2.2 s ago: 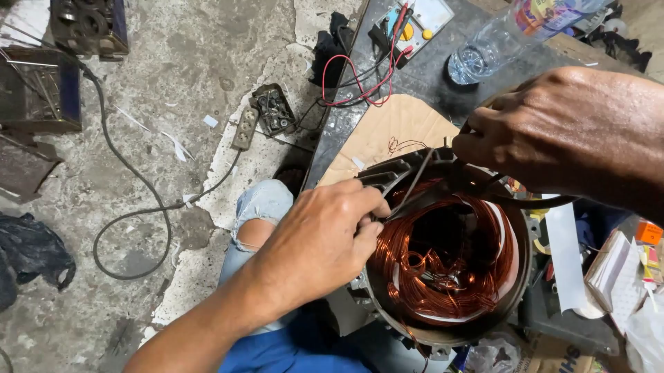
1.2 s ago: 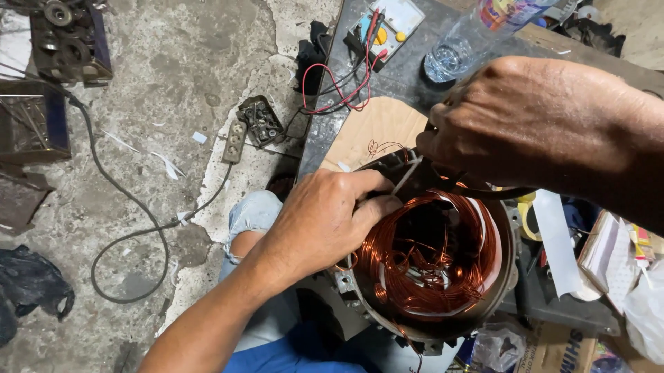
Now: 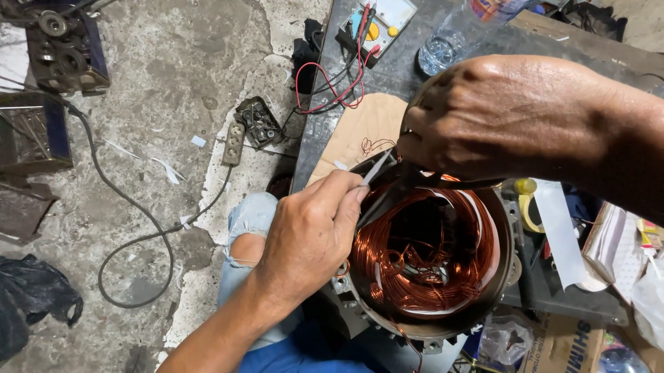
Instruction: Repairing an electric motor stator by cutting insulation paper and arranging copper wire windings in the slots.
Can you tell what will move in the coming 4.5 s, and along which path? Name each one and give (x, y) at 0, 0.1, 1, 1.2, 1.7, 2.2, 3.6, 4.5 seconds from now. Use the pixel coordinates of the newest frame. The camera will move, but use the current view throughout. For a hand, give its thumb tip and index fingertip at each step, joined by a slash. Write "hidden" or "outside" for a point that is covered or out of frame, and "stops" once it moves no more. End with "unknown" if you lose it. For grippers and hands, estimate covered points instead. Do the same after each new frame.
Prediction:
motor stator with copper windings: (425, 249) (425, 249) (434, 250) (439, 250) (445, 252) (434, 249) (425, 243) (440, 251)
large metal scissors: (409, 178) (422, 164) (519, 241) (503, 232) (526, 264) hidden hidden hidden
thin white insulation paper strip: (375, 169) (339, 148) hidden hidden hidden hidden hidden hidden
left hand: (360, 192)/(360, 194) (332, 176)/(331, 184) (383, 204)/(381, 197) (390, 204)/(387, 202) (410, 198)/(394, 168) (424, 190)/(431, 174) (423, 189)/(428, 168) (433, 198)/(443, 171)
right hand: (438, 142)/(441, 140) (462, 113)/(459, 117) (512, 258)/(523, 252) (496, 254)/(517, 243) (558, 233)/(561, 225) (458, 207)/(459, 196) (515, 232)/(511, 217) (538, 245)/(525, 225)

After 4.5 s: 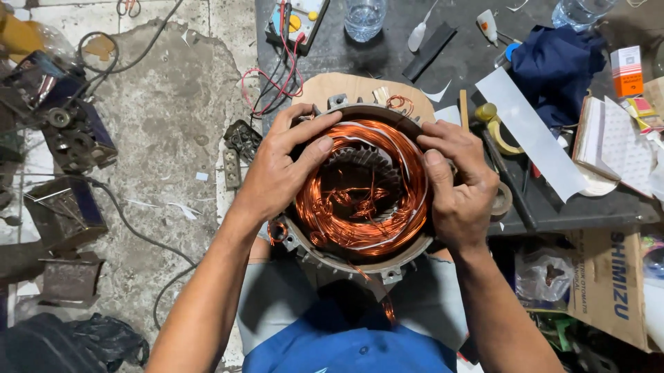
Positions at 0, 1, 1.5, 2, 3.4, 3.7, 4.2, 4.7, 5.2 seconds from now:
large metal scissors: hidden hidden (447, 168) (461, 174) (445, 191) (445, 192) (442, 186) (438, 169) (433, 154)
left hand: (328, 142)/(337, 117) (339, 147)/(354, 120) (341, 147)/(358, 123) (338, 151)/(352, 122) (331, 156)/(343, 125) (332, 153)/(343, 126) (337, 151)/(347, 124) stops
right hand: (430, 151)/(420, 138) (401, 142)/(402, 132) (453, 183)/(465, 168) (464, 190)/(475, 181) (450, 228)/(484, 209) (451, 228)/(481, 208) (462, 211)/(481, 199) (464, 193)/(475, 177) (468, 167)/(474, 154)

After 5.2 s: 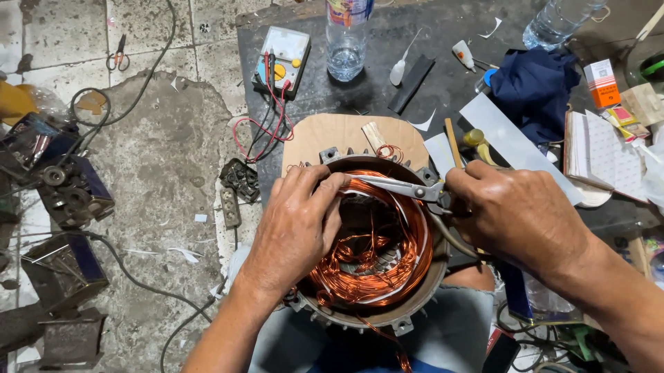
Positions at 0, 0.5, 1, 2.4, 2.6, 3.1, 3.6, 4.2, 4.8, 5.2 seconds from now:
large metal scissors: (427, 193) (421, 188) (413, 179) (385, 163) (381, 161) (371, 161) (488, 179) (476, 240) (463, 231) (457, 228)
thin white insulation paper strip: hidden hidden hidden (351, 162) (352, 160) (351, 140) (126, 185) hidden hidden hidden
left hand: (336, 202)/(344, 179) (334, 198)/(334, 188) (332, 200)/(318, 192) (358, 175)/(354, 167) (349, 165)/(345, 166) (335, 149)/(334, 149) (202, 169)/(204, 150) (310, 209)/(319, 186) (297, 214)/(302, 202) (309, 219)/(307, 209)
right hand: (464, 205)/(468, 192) (455, 202)/(465, 187) (438, 200)/(454, 178) (421, 163)/(432, 151) (405, 163)/(424, 150) (412, 162)/(419, 147) (502, 205)/(516, 198) (470, 267)/(494, 276) (457, 257)/(475, 259) (450, 244)/(465, 233)

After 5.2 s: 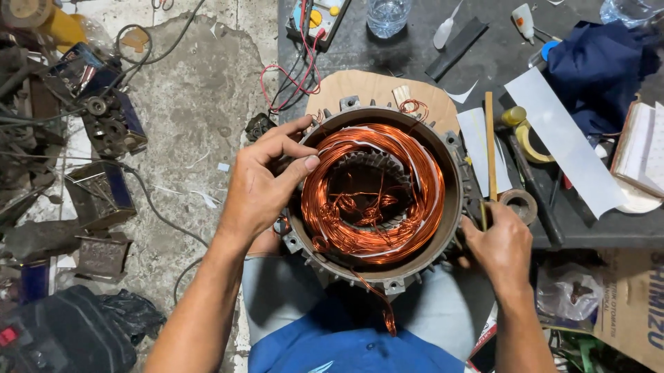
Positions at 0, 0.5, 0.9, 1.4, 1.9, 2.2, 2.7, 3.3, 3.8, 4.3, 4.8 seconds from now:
large metal scissors: (474, 207) hidden hidden hidden (475, 177) (475, 177) (475, 177) (475, 177) hidden hidden hidden
long bamboo stick: (492, 164) (492, 164) (492, 164) (492, 164) (492, 164) (510, 157) (505, 145) (505, 146) (465, 119) stops
left hand: (317, 158)/(317, 148) (336, 128)/(357, 107) (346, 131)/(370, 116) (355, 130)/(374, 118) (358, 124)/(379, 110) (366, 130)/(379, 117) (368, 129)/(378, 118) (342, 108)/(367, 113) (237, 250)/(256, 202) (282, 243)/(268, 205) (279, 214)/(278, 177)
right hand: (463, 222)/(482, 214) (480, 179)/(482, 167) (371, 149)/(368, 142) (370, 127)/(379, 147) (566, 157)/(558, 148) (496, 206)/(496, 196) (502, 204)/(501, 166) (496, 181)/(499, 164) (490, 151)/(447, 121) (467, 152)/(442, 126) (491, 172)/(461, 141)

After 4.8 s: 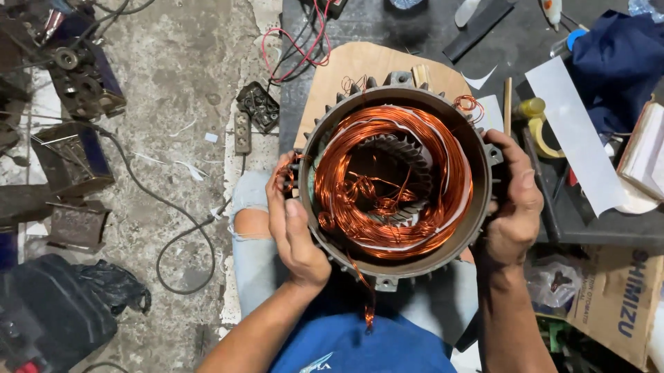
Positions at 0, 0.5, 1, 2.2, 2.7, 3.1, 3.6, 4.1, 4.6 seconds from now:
motor stator with copper windings: (394, 182) (402, 179) (404, 178) (395, 179) (402, 177) (405, 176) (408, 176) (399, 178) (409, 173)
left hand: (289, 202)/(286, 160) (311, 125)/(337, 99) (335, 95)/(335, 57) (385, 125)/(377, 107) (383, 130)/(378, 116) (389, 127)/(387, 100) (362, 144)/(350, 108) (328, 141)/(333, 132) (340, 148)/(357, 132)
right hand: (528, 172)/(492, 134) (512, 263)/(502, 205) (502, 293)/(508, 251) (431, 243)/(421, 205) (432, 146)/(452, 101) (442, 134)/(462, 136) (433, 133)/(446, 102) (431, 127)/(439, 106) (503, 190)/(508, 186)

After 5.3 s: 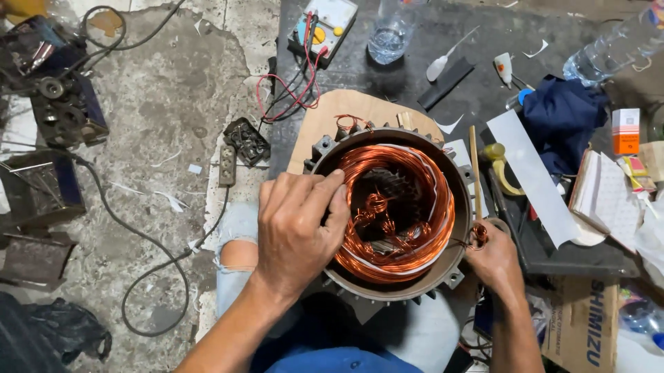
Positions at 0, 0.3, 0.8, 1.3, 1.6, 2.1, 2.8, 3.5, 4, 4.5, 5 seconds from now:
motor stator with copper windings: (389, 213) (377, 211) (370, 206) (369, 203) (368, 204) (368, 203) (364, 207) (366, 206) (382, 216) (401, 218) (406, 220)
large metal scissors: hidden (558, 187) (449, 146) (430, 146) (421, 148) (424, 143) (408, 143) (400, 151) (495, 174) (447, 201) (452, 214)
left hand: (341, 191)/(344, 176) (340, 201)/(336, 195) (334, 205)/(332, 205) (332, 200)/(332, 203) (330, 201)/(330, 204) (327, 201)/(329, 205) (330, 203)/(330, 207) (329, 203)/(332, 207) (343, 209)/(347, 177) (349, 210)/(362, 188) (358, 212)/(369, 188)
right hand: (469, 244)/(466, 239) (539, 224)/(550, 208) (467, 141)/(470, 124) (449, 135)/(454, 120) (438, 146)/(443, 120) (449, 123)/(451, 114) (438, 118)/(443, 108) (421, 124)/(431, 117) (490, 182)/(501, 181) (456, 234)/(452, 207) (469, 215)/(498, 202)

